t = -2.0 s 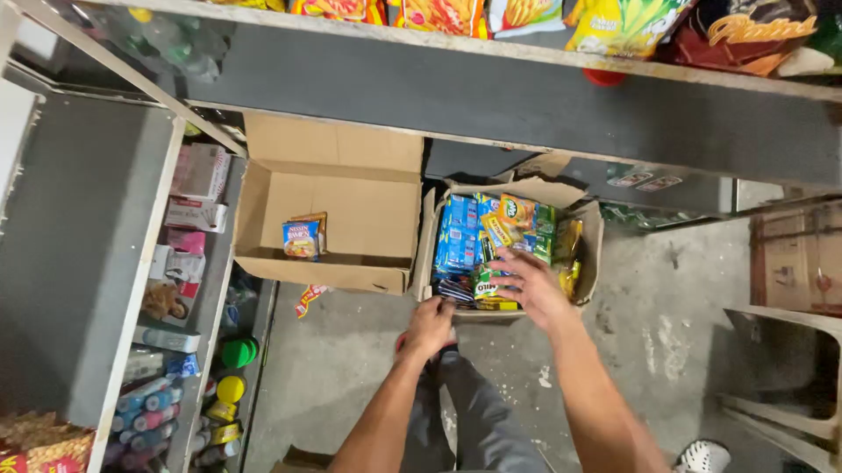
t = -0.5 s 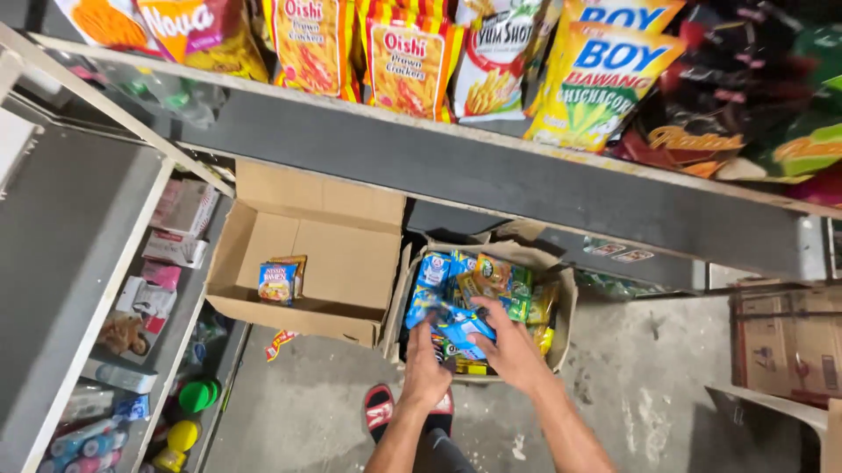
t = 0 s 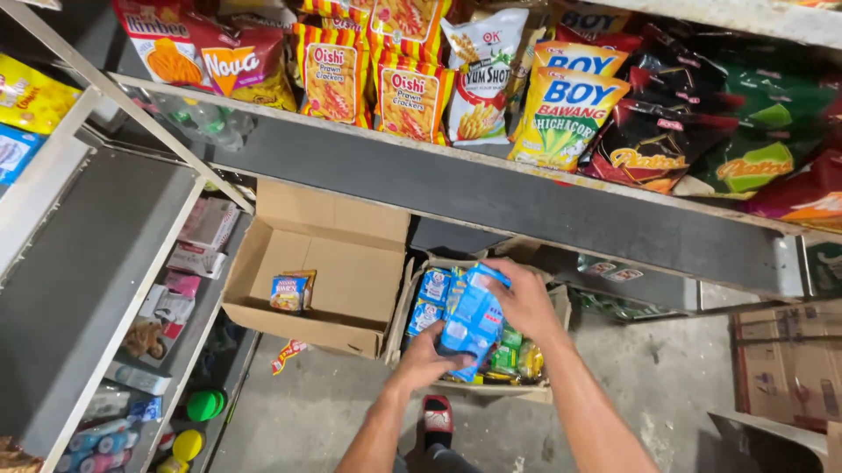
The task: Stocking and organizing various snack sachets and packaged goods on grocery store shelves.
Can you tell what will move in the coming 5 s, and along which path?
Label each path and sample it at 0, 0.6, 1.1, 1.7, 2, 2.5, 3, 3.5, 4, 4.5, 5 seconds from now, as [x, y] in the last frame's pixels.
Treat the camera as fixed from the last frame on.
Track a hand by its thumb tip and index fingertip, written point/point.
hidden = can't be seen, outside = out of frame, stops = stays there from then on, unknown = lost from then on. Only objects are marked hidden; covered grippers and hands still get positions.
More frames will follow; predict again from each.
blue Bear Brand milk sachet strip: [472, 322] [479, 327] [486, 371] [554, 308] [581, 319] [561, 355] [542, 363] [533, 358] [539, 362] [554, 315] [517, 307]
left hand: [467, 356]/[461, 332] [452, 384]/[464, 371] [483, 372]/[491, 367] [467, 289]/[489, 320] [553, 410]/[530, 334] [586, 356]/[577, 341] [520, 426]/[526, 381] [525, 406]/[516, 385] [557, 366]/[543, 343] [625, 303]/[589, 284] [525, 188]/[498, 194]
right hand: [483, 281]/[484, 262] [513, 296]/[505, 276] [485, 309]/[485, 290] [557, 324]/[544, 309] [606, 315]/[574, 300] [570, 415]/[538, 349] [552, 345]/[536, 335] [540, 327]/[524, 328] [598, 370]/[560, 319] [542, 328]/[530, 301] [523, 405]/[509, 348]

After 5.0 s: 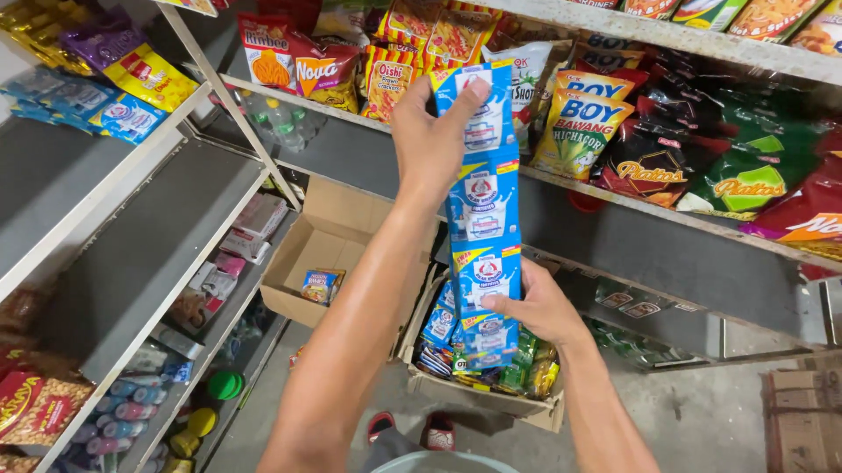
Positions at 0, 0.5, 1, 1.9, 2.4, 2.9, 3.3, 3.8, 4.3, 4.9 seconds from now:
blue Bear Brand milk sachet strip: [483, 210] [455, 265] [446, 263] [159, 313] [21, 309] [17, 253] [48, 194] [66, 163] [68, 170] [53, 168]
left hand: [480, 86]/[467, 98] [393, 316]/[402, 275] [387, 317]/[379, 269] [165, 310]/[154, 284] outside outside outside outside outside outside
right hand: [483, 301]/[480, 266] [526, 228]/[529, 212] [478, 220]/[468, 213] [186, 273]/[184, 247] [102, 336]/[112, 298] [78, 266]/[82, 257] [102, 196]/[114, 207] [120, 172]/[117, 168] [90, 178]/[84, 176] [96, 165]/[98, 167]

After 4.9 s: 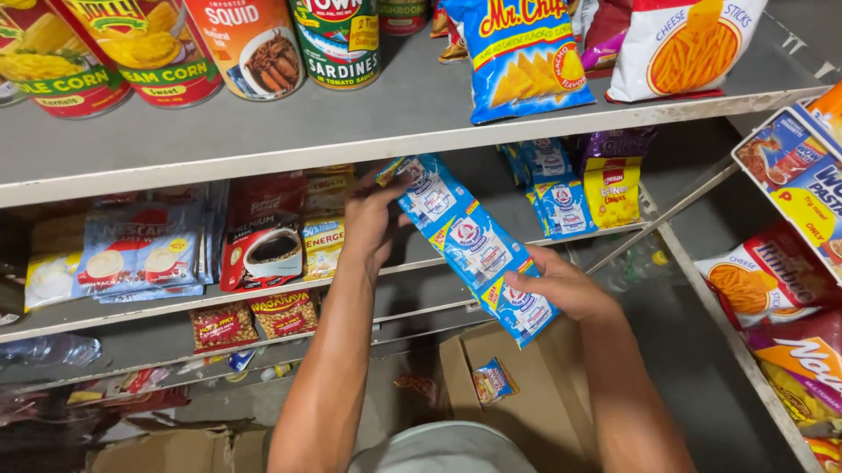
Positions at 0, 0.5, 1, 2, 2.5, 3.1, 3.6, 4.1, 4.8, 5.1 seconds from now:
blue Bear Brand milk sachet strip: [474, 246] [471, 245] [439, 222] [533, 268] [565, 221] [553, 174] [556, 175] [553, 181] [554, 180] [571, 173]
left hand: [406, 179]/[403, 164] [409, 236]/[397, 197] [419, 269]/[431, 267] [498, 223]/[518, 227] [540, 157]/[541, 144] [515, 122]/[510, 116] [522, 126]/[518, 115] [507, 122]/[513, 115] [507, 135]/[509, 123] [549, 170]/[539, 150]
right hand: [507, 280]/[496, 258] [520, 241]/[516, 226] [463, 192]/[480, 185] [589, 285]/[575, 263] [614, 236]/[605, 209] [587, 194]/[613, 180] [561, 207]/[607, 179] [555, 215]/[605, 183] [558, 217]/[603, 181] [557, 241]/[594, 224]

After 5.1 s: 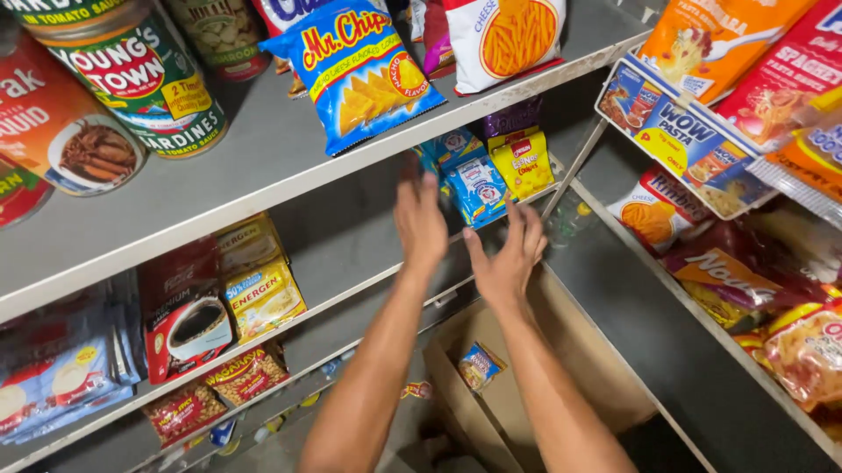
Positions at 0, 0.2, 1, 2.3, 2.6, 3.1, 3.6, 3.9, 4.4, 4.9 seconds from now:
blue Bear Brand milk sachet strip: hidden hidden outside [629, 467] [622, 464] outside outside outside outside outside
left hand: [432, 178]/[421, 158] [530, 374]/[546, 331] outside outside/[599, 472] outside/[584, 457] outside outside outside outside outside
right hand: [471, 237]/[498, 211] [529, 276]/[462, 274] outside outside outside outside outside outside outside outside

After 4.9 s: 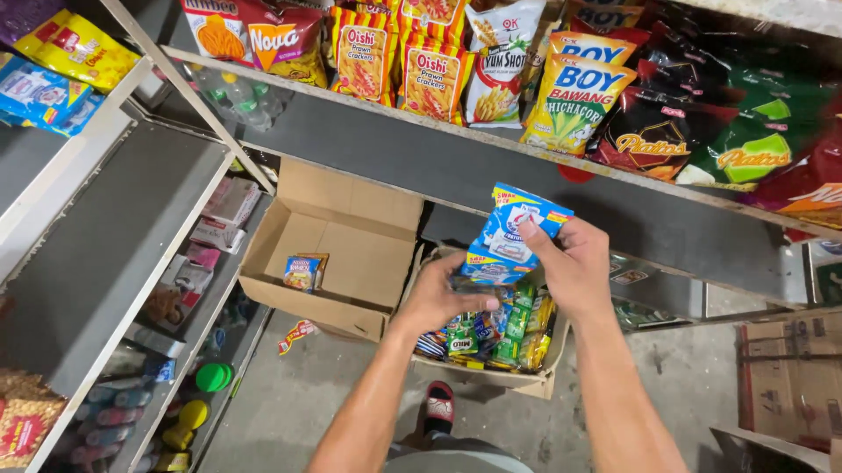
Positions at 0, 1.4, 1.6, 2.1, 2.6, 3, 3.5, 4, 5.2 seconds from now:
blue Bear Brand milk sachet strip: [513, 240] [502, 282] [503, 285] [490, 272] [496, 285] [496, 304] [490, 283] [480, 294] [476, 306]
left hand: [497, 306]/[492, 262] [494, 309]/[495, 296] [500, 300]/[501, 290] [489, 248]/[491, 249] [487, 339]/[488, 316] [507, 305]/[507, 298] [488, 254]/[492, 270] [488, 331]/[490, 311] [455, 298]/[479, 297]
right hand: [522, 228]/[515, 224] [507, 250]/[500, 253] [546, 237]/[513, 247] [477, 310]/[474, 289] [492, 279]/[492, 261] [536, 260]/[496, 267] [491, 316]/[484, 302] [487, 270]/[480, 269] [503, 286]/[492, 279]

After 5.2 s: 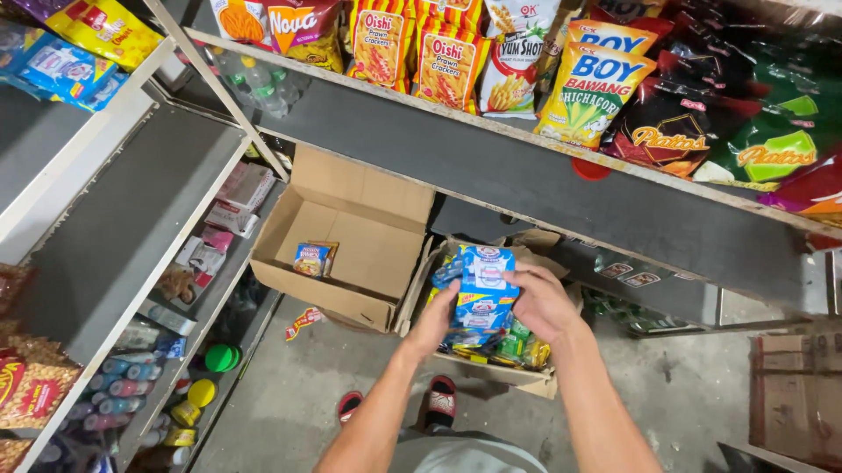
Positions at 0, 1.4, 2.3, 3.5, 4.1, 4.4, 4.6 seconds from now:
blue Bear Brand milk sachet strip: [482, 292] [486, 251] [504, 200] [491, 235] [429, 248] [378, 277] [324, 332]
left hand: [461, 284]/[485, 284] [502, 248]/[455, 224] [488, 270]/[487, 246] [497, 145]/[497, 137] [328, 275]/[312, 267] [320, 219]/[365, 225] [301, 249]/[353, 235]
right hand: [509, 273]/[498, 266] [507, 231]/[505, 228] [549, 83]/[555, 92] [453, 307]/[465, 213] [444, 203]/[445, 175] [367, 248]/[352, 236] [319, 305]/[304, 293]

